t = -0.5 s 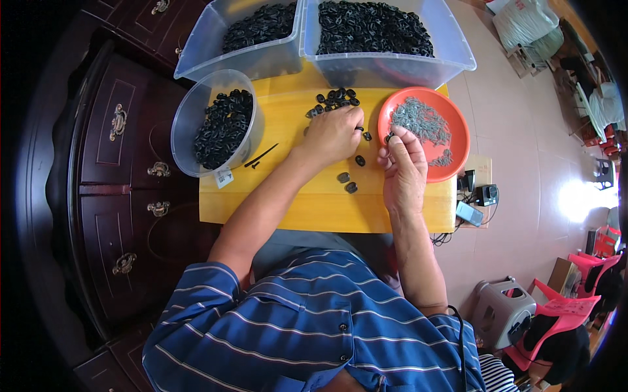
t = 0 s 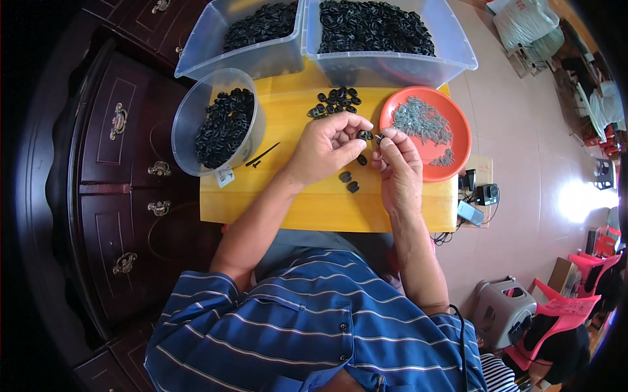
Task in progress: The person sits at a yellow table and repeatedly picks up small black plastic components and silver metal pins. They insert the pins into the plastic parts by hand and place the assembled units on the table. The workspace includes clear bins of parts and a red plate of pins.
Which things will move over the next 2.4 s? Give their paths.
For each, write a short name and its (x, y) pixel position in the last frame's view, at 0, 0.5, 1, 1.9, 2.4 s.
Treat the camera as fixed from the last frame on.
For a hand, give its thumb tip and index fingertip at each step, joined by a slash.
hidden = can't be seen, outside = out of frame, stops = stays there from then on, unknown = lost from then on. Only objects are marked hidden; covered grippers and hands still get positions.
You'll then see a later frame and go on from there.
left hand: (361, 144)/(369, 129) (360, 148)/(370, 132) (361, 147)/(374, 132) (366, 149)/(374, 122) (371, 152)/(373, 134)
right hand: (386, 141)/(384, 131) (379, 143)/(377, 135) (377, 144)/(375, 136) (380, 141)/(371, 141) (386, 141)/(374, 141)

